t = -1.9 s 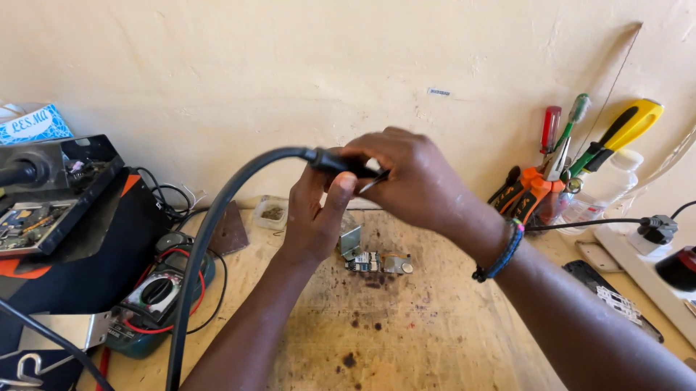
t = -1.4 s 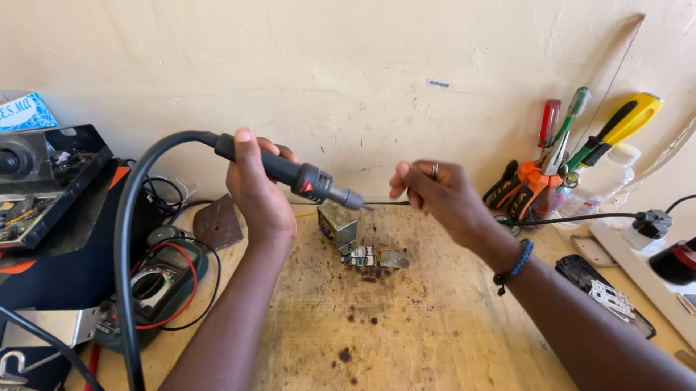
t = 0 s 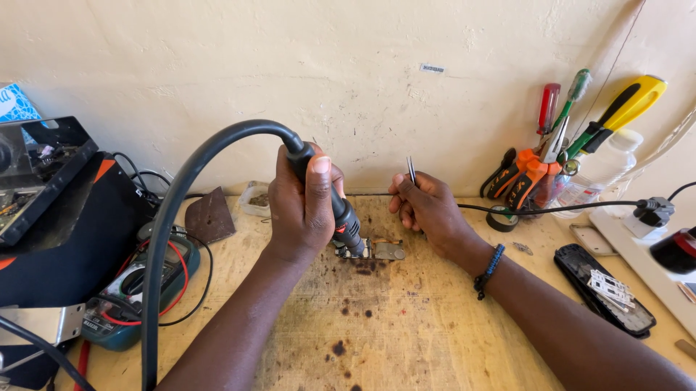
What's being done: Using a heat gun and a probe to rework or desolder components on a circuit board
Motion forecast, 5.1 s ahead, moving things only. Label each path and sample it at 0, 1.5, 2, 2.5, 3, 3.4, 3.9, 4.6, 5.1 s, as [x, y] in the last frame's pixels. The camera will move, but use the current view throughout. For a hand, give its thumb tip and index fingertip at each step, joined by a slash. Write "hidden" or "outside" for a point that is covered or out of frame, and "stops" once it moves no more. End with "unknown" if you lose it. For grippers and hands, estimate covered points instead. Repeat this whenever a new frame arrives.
left hand: [319, 162]/[327, 162] [329, 170]/[336, 166] [327, 169]/[334, 167] [328, 169]/[334, 166] [332, 172]/[337, 168] stops

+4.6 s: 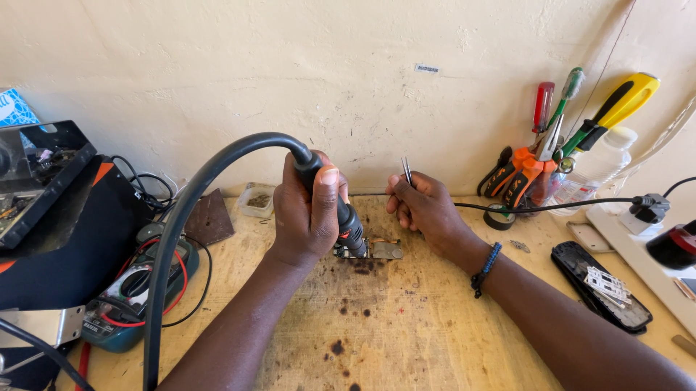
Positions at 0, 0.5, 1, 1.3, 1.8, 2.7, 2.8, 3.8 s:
black heat gun with hose: [329, 203] [329, 203] [323, 201] [324, 202] [323, 201] [323, 202] [324, 202] [354, 172]
left hand: [327, 172]/[332, 169] [328, 173]/[333, 170] [321, 169]/[325, 166] [322, 169]/[325, 166] [320, 169]/[325, 165] [323, 170]/[326, 166] [322, 169]/[325, 166] [362, 129]/[361, 140]

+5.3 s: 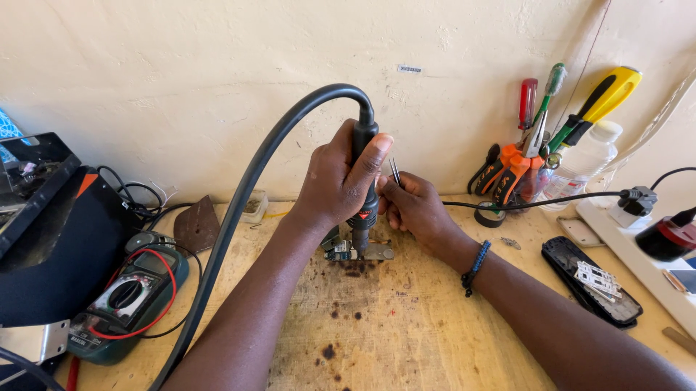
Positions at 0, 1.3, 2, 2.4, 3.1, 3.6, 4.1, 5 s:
black heat gun with hose: [363, 185] [365, 184] [355, 184] [357, 184] [357, 184] [356, 185] [349, 186] [344, 186]
left hand: [385, 140]/[373, 158] [390, 143]/[373, 159] [380, 142]/[363, 153] [380, 146]/[364, 155] [379, 144]/[364, 154] [379, 146]/[364, 154] [372, 145]/[357, 155] [361, 145]/[351, 160]

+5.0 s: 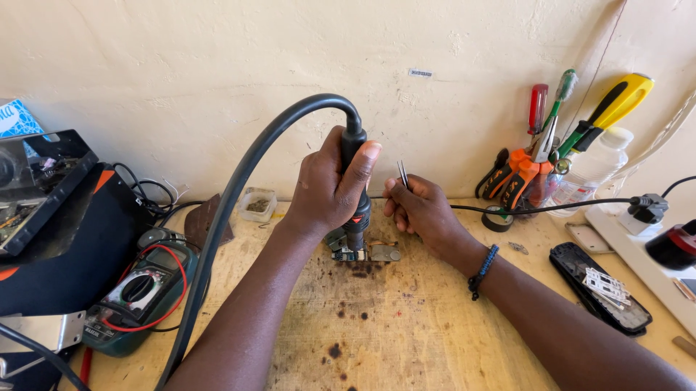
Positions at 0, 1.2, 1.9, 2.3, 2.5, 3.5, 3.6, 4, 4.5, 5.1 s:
black heat gun with hose: [355, 187] [353, 188] [352, 188] [353, 189] [355, 190] [358, 191] [357, 191] [355, 189] [351, 187] [236, 144]
metal tweezers: [405, 178] [392, 188] [386, 218] [385, 222] [384, 224] [380, 252] [379, 253] [379, 252] [381, 248] [379, 197]
left hand: [372, 147]/[362, 161] [368, 150]/[362, 159] [366, 147]/[363, 160] [368, 149]/[364, 163] [370, 151]/[364, 163] [372, 151]/[366, 164] [372, 151]/[366, 164] [369, 150]/[364, 162] [364, 148]/[361, 160] [159, 94]/[204, 109]
right hand: [391, 179]/[385, 195] [385, 195]/[383, 194] [388, 219]/[384, 219] [385, 224]/[381, 223] [386, 227]/[382, 226] [382, 253]/[388, 250] [381, 252]/[388, 249] [381, 253]/[388, 249] [385, 250]/[391, 247] [373, 219]/[367, 200]

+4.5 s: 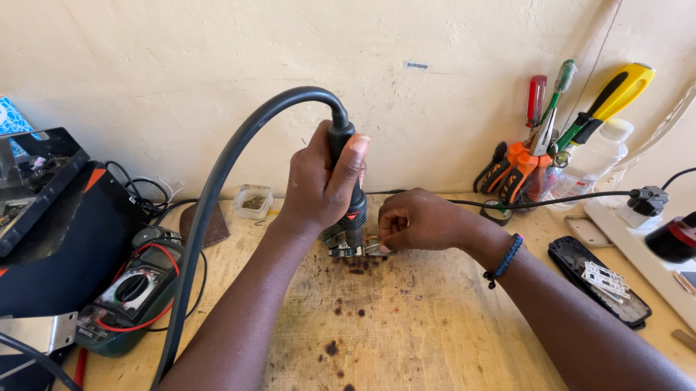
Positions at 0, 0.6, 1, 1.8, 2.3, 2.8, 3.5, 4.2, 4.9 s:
black heat gun with hose: [347, 182] [229, 139] [183, 136] [190, 121] [200, 129] [199, 130] [325, 182] [347, 190] [354, 193]
metal tweezers: [378, 244] [376, 193] [337, 200] [343, 199] [342, 199] [344, 198] [388, 236] [391, 242] [385, 244]
small metal transformer block: [333, 236] [333, 236] [322, 215] [331, 215] [329, 216] [329, 218] [335, 243] stops
left hand: [359, 142]/[357, 155] [147, 88]/[195, 104] [55, 121]/[131, 121] [72, 107]/[141, 119] [95, 101]/[154, 120] [98, 102]/[154, 121] [334, 124]/[335, 144] [367, 148]/[355, 166] [376, 153]/[363, 171]
right hand: [383, 246]/[389, 243] [370, 215]/[364, 196] [335, 233]/[314, 187] [340, 231]/[326, 193] [339, 230]/[326, 192] [346, 228]/[333, 183] [388, 239]/[383, 235] [390, 245]/[389, 244] [386, 246]/[385, 245]

